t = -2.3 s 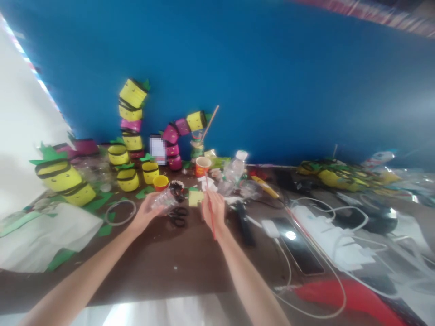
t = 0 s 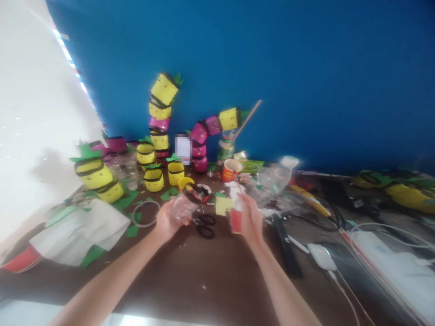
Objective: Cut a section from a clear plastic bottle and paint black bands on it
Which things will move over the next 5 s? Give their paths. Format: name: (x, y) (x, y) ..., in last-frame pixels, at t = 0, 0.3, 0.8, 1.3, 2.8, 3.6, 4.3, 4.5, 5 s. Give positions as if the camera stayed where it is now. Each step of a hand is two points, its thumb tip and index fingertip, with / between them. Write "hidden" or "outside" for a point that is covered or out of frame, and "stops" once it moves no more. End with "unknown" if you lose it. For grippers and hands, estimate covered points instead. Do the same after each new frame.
clear plastic bottle section with black rim: (185, 205) (184, 205) (178, 198) (177, 198) (186, 205) stops
long red paintbrush: (245, 206) (247, 208) (255, 213) (236, 202) (244, 243) (247, 247) (239, 248) stops
left hand: (175, 198)/(187, 200) (174, 198)/(186, 200) (168, 193)/(178, 195) (166, 193)/(175, 195) (178, 194)/(186, 199) stops
right hand: (244, 201)/(238, 193) (246, 203)/(239, 196) (234, 202)/(229, 201) (218, 196)/(214, 198) (225, 221)/(219, 218) (229, 223)/(223, 222) (225, 227)/(217, 222) stops

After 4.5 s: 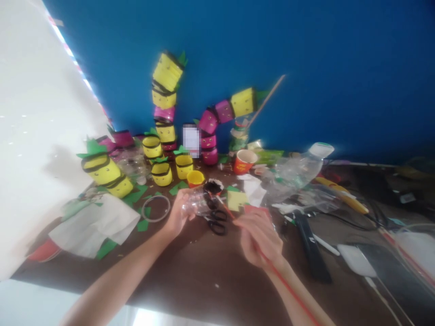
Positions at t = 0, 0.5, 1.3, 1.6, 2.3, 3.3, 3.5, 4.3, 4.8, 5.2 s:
long red paintbrush: (260, 252) (256, 251) (251, 252) (250, 252) (250, 255) (252, 256) (249, 255) (266, 248) (249, 254) (252, 256)
right hand: (243, 227)/(233, 225) (242, 228)/(231, 224) (239, 227)/(229, 222) (238, 227)/(229, 222) (237, 231)/(227, 225) (238, 229)/(226, 226) (237, 229)/(224, 224) (247, 222)/(243, 223) (233, 227)/(224, 225) (232, 227)/(224, 227)

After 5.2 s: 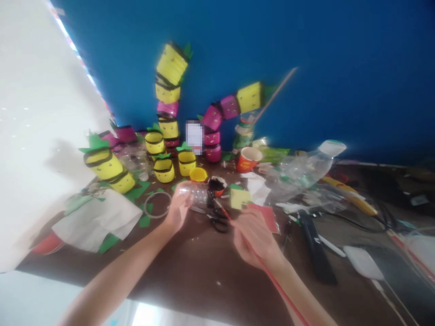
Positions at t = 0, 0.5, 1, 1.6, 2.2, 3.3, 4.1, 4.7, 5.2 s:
clear plastic bottle section with black rim: (196, 197) (196, 197) (189, 188) (189, 189) (195, 190) (199, 194) stops
long red paintbrush: (256, 255) (255, 256) (279, 212) (261, 189) (264, 236) (255, 252) stops
left hand: (190, 192)/(190, 185) (190, 194)/(190, 183) (174, 185)/(180, 185) (174, 185)/(181, 184) (183, 186)/(185, 188) (187, 189)/(186, 188) stops
right hand: (236, 226)/(228, 225) (236, 226)/(228, 225) (249, 197)/(241, 196) (234, 185)/(229, 190) (240, 210)/(234, 208) (230, 217)/(224, 215) stops

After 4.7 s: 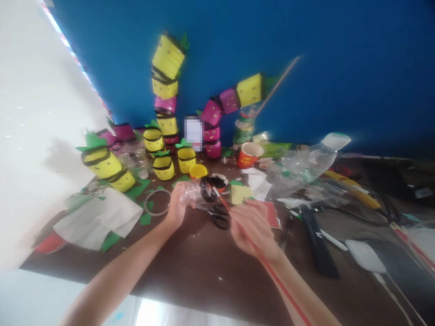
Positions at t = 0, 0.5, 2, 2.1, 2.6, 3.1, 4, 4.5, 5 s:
clear plastic bottle section with black rim: (198, 192) (198, 192) (198, 193) (198, 193) (199, 193) (199, 194) (198, 193) (197, 192) (190, 186)
long red paintbrush: (254, 248) (254, 247) (269, 241) (269, 239) (263, 246) (265, 246) (259, 247) (264, 251) (264, 201)
left hand: (183, 185)/(188, 187) (184, 186)/(188, 187) (184, 186)/(190, 188) (184, 186)/(190, 188) (184, 186)/(190, 188) (184, 186)/(189, 188) (184, 186)/(188, 183) (186, 188)/(187, 179) (174, 180)/(184, 181)
right hand: (232, 217)/(226, 216) (231, 214)/(226, 212) (241, 208)/(236, 210) (241, 209)/(236, 212) (235, 212)/(230, 211) (237, 212)/(231, 212) (236, 216)/(230, 215) (237, 217)/(231, 219) (237, 188)/(232, 190)

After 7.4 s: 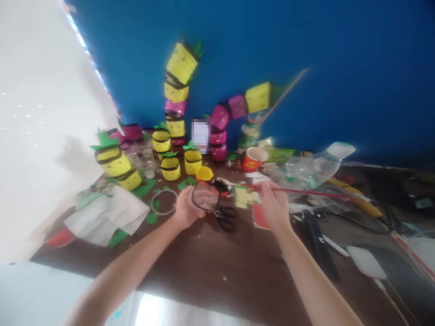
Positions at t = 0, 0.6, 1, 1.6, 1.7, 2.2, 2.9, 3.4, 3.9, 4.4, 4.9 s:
long red paintbrush: (290, 190) (270, 237) (257, 241) (256, 243) (255, 244) (253, 243) (256, 244) (261, 244) (260, 248) (267, 250) (269, 245)
left hand: (192, 184)/(208, 190) (186, 184)/(193, 182) (189, 185)/(193, 183) (190, 186)/(193, 183) (190, 186)/(193, 183) (190, 187)/(194, 183) (191, 187)/(193, 183) (192, 188)/(193, 182) (194, 192)/(194, 182) stops
right hand: (263, 179)/(254, 187) (249, 217)/(241, 211) (237, 216)/(230, 209) (236, 217)/(229, 210) (235, 216)/(227, 208) (236, 214)/(228, 208) (236, 215)/(228, 212) (239, 217)/(232, 216) (237, 218)/(232, 219) (239, 217)/(233, 217) (246, 217)/(239, 217)

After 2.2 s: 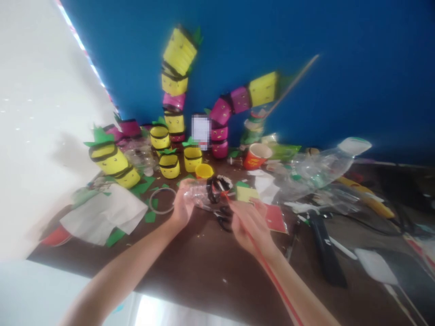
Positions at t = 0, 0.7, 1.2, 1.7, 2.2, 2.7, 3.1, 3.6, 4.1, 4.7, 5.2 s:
clear plastic bottle section with black rim: (200, 193) (201, 194) (201, 194) (202, 195) (203, 196) (203, 195) (204, 196) (203, 196) (202, 195) (184, 183) (192, 182)
long red paintbrush: (254, 246) (258, 247) (263, 248) (262, 252) (270, 254) (272, 249) (292, 245) (274, 254) (277, 254) (276, 242) (303, 233)
left hand: (189, 185)/(193, 181) (189, 185)/(192, 181) (191, 187)/(192, 180) (193, 191)/(193, 181) (194, 192)/(195, 181) (193, 191)/(194, 180) (193, 189)/(193, 181) (195, 192)/(193, 182) (194, 189)/(193, 181) (187, 181)/(198, 188) (185, 178)/(198, 182)
right hand: (237, 215)/(228, 209) (237, 216)/(229, 213) (240, 219)/(233, 217) (238, 219)/(232, 220) (240, 218)/(234, 218) (248, 219)/(240, 219) (254, 216)/(247, 215) (244, 219)/(237, 222) (250, 223)/(242, 222) (261, 224)/(254, 215) (273, 207)/(260, 205)

